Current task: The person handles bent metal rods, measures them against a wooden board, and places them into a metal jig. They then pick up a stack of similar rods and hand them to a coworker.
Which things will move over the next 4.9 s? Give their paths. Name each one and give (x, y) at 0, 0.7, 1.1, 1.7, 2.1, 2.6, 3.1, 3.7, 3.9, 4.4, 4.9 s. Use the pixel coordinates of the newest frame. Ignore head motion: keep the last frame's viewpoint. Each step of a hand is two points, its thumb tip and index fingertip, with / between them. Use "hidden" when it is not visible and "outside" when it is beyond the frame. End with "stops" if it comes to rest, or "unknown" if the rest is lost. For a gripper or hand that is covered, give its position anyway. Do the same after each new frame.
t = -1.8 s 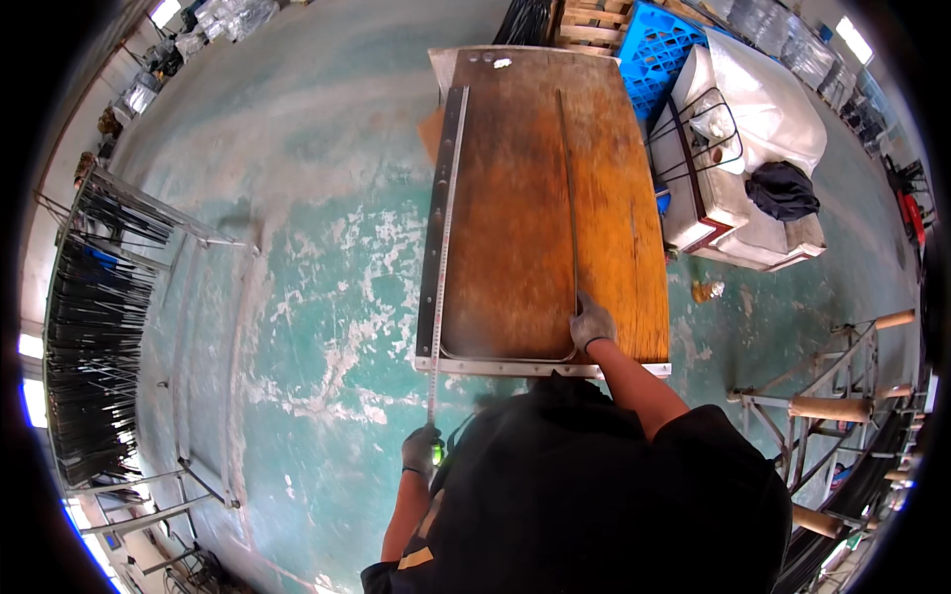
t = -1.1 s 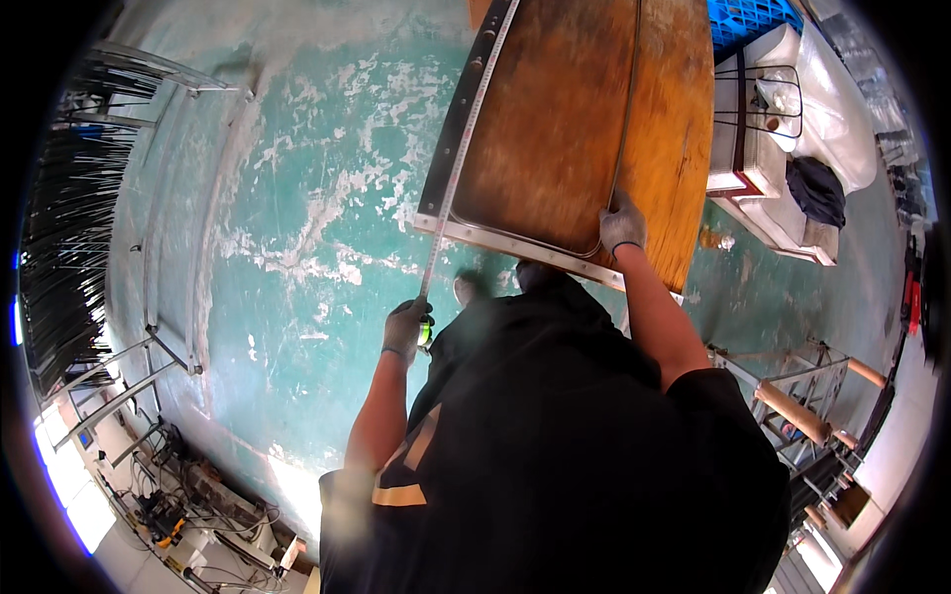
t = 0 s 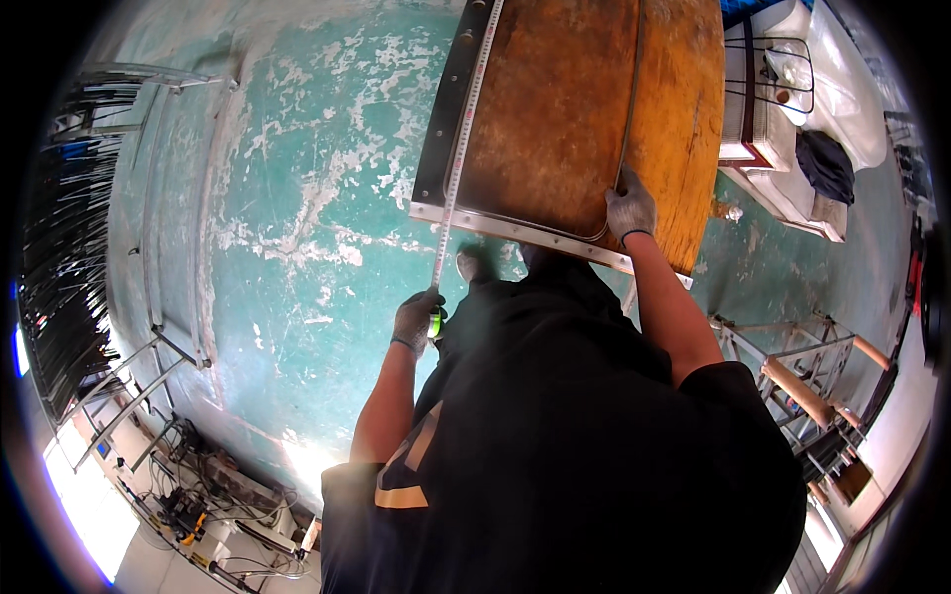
green and black tape measure: (434, 322) (456, 315) (516, 326) (538, 341) (530, 343) (546, 356) stops
left hand: (433, 286)/(444, 303) (456, 281)/(467, 296) (515, 293)/(524, 305) (542, 322)/(544, 325) (531, 330)/(535, 321) (548, 321)/(553, 334) stops
right hand: (613, 189)/(623, 164) (609, 188)/(616, 160) (609, 193)/(613, 169) (616, 182)/(618, 173) (615, 184)/(618, 174) (592, 225)/(591, 211) (516, 241)/(511, 220) stops

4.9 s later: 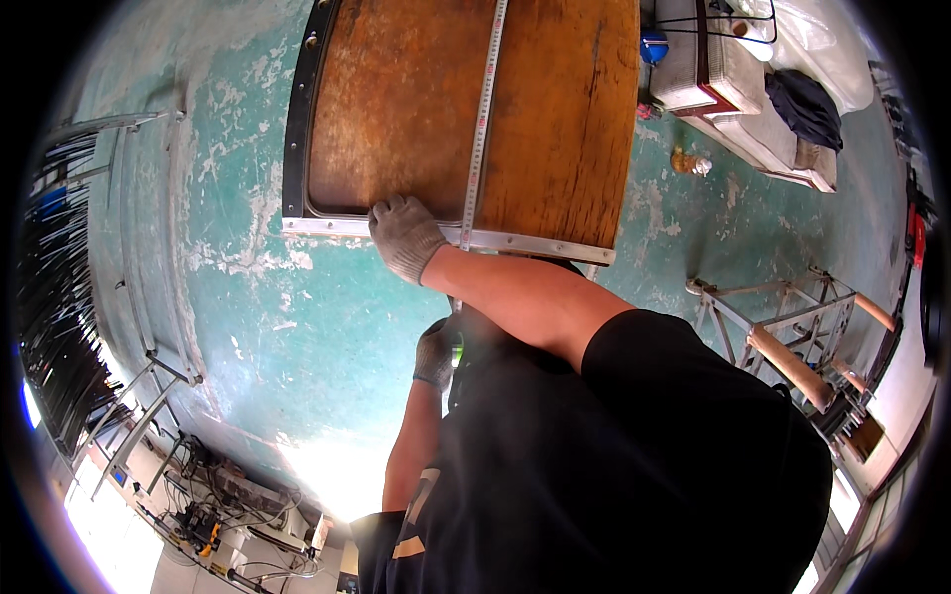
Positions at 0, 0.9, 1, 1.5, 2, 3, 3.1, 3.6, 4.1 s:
U-shaped bent metal rod: (382, 217) (390, 216) (390, 216) (393, 212) (393, 213) (390, 215) (392, 214) (322, 213) hidden
green and black tape measure: (456, 353) (403, 345) (399, 349) (368, 379) (346, 368) (317, 346) (314, 349) (326, 365) hidden
left hand: (452, 313)/(463, 325) (394, 293)/(415, 299) (382, 304)/(402, 307) (380, 356)/(374, 350) (358, 342)/(359, 340) (320, 323)/(325, 328) (317, 322)/(322, 326) (344, 329)/(348, 329) (312, 351)/(328, 349)
right hand: (387, 236)/(384, 219) (426, 215)/(419, 196) (414, 229)/(406, 210) (376, 223)/(371, 211) (374, 221)/(366, 207) (403, 220)/(410, 202) (393, 231)/(401, 213) (337, 216)/(347, 206) unknown

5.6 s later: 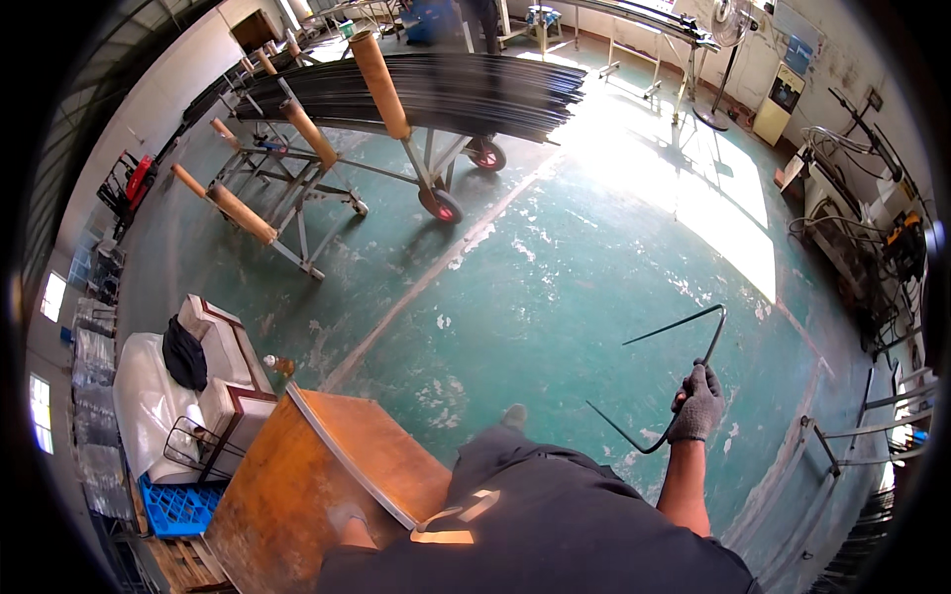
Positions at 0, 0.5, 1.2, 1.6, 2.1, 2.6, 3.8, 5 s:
U-shaped bent metal rod: (695, 379) (646, 348) (644, 324) (644, 301) (615, 293) (614, 255) (751, 195) (679, 149)
green and black tape measure: hidden (334, 518) (342, 511) (349, 506) (349, 506) hidden hidden hidden
left hand: (340, 501)/(338, 503) (335, 505)/(331, 514) (372, 390)/(372, 391) (564, 336)/(564, 342) (607, 267)/(617, 275) (585, 224)/(596, 236) (666, 183)/(665, 190) (542, 85)/(538, 86)
right hand: (700, 365)/(696, 362) (645, 326)/(643, 330) (641, 315)/(638, 315) (643, 306)/(640, 302) (623, 307)/(622, 298) (637, 276)/(641, 277) (752, 199)/(751, 206) (685, 147)/(687, 151)

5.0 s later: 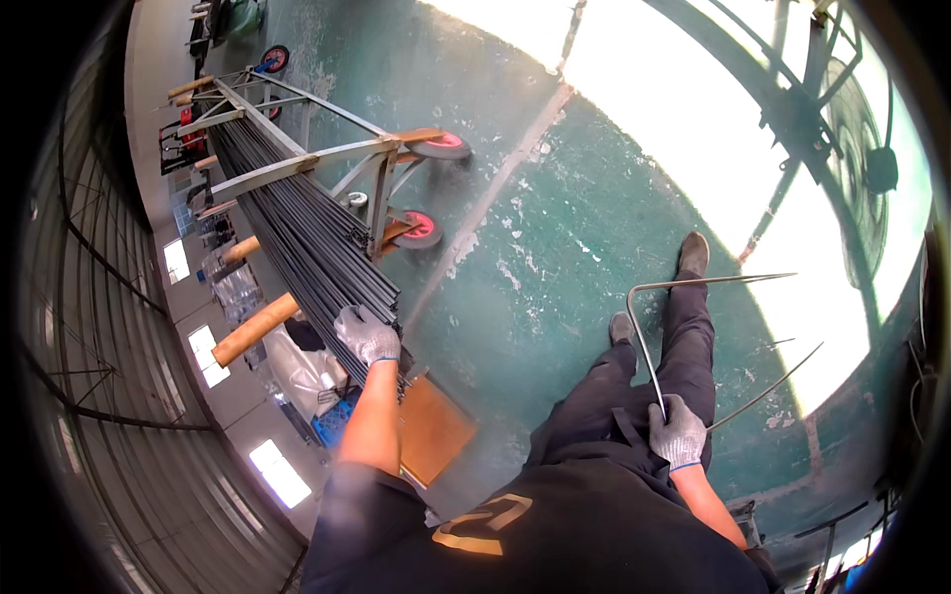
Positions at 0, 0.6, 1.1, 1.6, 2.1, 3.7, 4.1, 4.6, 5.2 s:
U-shaped bent metal rod: (657, 386) (658, 371) (671, 346) (820, 213) hidden outside hidden hidden hidden
left hand: (361, 307)/(358, 310) (366, 317)/(363, 319) (376, 312)/(371, 316) (371, 308)/(369, 303) (369, 181)/(365, 176) unknown
right hand: (653, 407)/(662, 403) (652, 395)/(663, 394) (666, 366)/(676, 365) (819, 235)/(817, 246) unknown

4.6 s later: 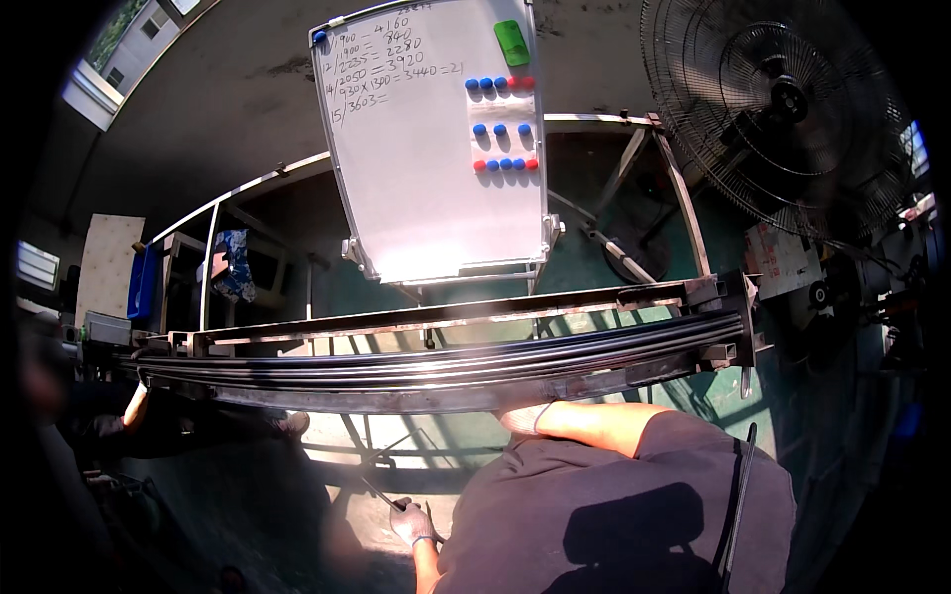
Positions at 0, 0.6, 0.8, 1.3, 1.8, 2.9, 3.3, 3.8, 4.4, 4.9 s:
U-shaped bent metal rod: (398, 506) (407, 514) (416, 506) (415, 505) (418, 489) (479, 578) (513, 577) outside (516, 590) (509, 592)
left hand: (410, 506)/(408, 501) (423, 516)/(423, 511) (430, 510)/(429, 504) (431, 510)/(429, 507) (443, 514)/(439, 511) (498, 573)/(492, 571) (534, 575)/(527, 573) outside/(524, 593) stops
right hand: (496, 404)/(498, 403) (501, 430)/(506, 427) (500, 427)/(506, 424) (495, 421)/(498, 416) (493, 396)/(492, 382) (558, 512)/(550, 495) (603, 512)/(598, 499) (609, 531)/(606, 521) (604, 532)/(601, 521) (600, 526)/(598, 515)

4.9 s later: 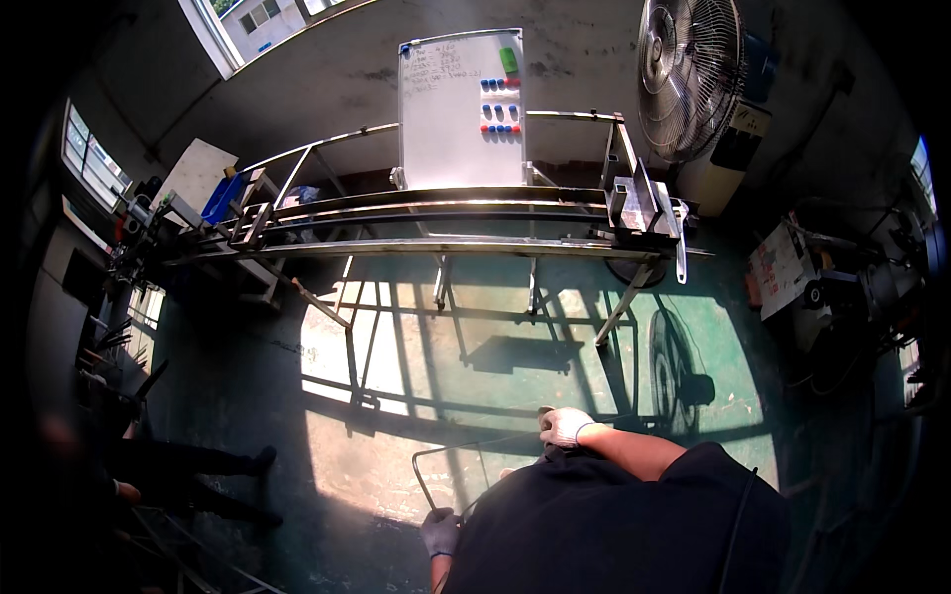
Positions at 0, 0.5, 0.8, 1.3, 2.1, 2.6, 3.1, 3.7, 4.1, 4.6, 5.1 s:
U-shaped bent metal rod: (434, 508) (430, 512) (431, 512) (434, 512) (465, 485) (472, 478) (478, 481) (467, 483) (480, 514) (443, 489) (452, 527)
left hand: (454, 518)/(451, 513) (455, 520)/(449, 516) (455, 522)/(448, 518) (458, 519)/(452, 516) (484, 496)/(483, 494) (492, 481)/(493, 486) (493, 483)/(489, 485) (485, 485)/(480, 490) (493, 514)/(490, 515) outside outside
right hand: (545, 436)/(546, 429) (548, 423)/(549, 418) (546, 415)/(547, 411) (548, 412)/(549, 408) (545, 401)/(547, 396) (530, 397)/(531, 390) (518, 400)/(519, 394) (481, 461)/(446, 459) (478, 508)/(466, 504) (457, 485)/(461, 480) (469, 523)/(471, 519)

